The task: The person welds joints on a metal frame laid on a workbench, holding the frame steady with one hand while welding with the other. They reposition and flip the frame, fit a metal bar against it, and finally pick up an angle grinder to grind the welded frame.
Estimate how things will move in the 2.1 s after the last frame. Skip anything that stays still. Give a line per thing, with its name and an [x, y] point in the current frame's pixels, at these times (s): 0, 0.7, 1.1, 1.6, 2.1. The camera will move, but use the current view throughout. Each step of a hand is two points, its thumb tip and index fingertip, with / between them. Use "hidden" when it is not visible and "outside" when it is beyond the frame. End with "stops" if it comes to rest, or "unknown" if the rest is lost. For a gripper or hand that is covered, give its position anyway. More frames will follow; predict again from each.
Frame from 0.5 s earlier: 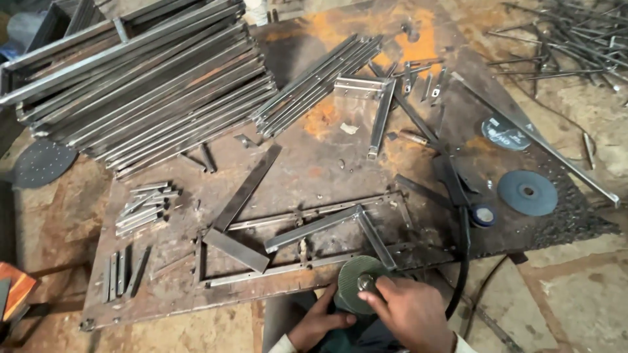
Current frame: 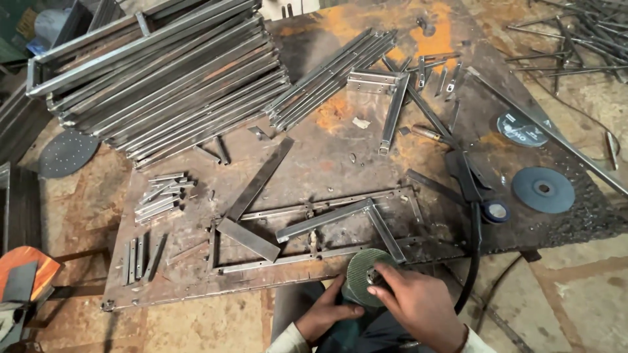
angle grinder with green disc: [366, 284] [365, 286] [381, 262] [461, 270] [466, 254]
left hand: [358, 311]/[355, 274] [361, 315]/[355, 272] [377, 293]/[369, 238] [444, 309]/[434, 251] [459, 309]/[438, 240]
right hand: [371, 292]/[378, 264] [378, 295]/[375, 271] [398, 283]/[417, 253] [489, 286]/[523, 232] [506, 231]/[496, 204]

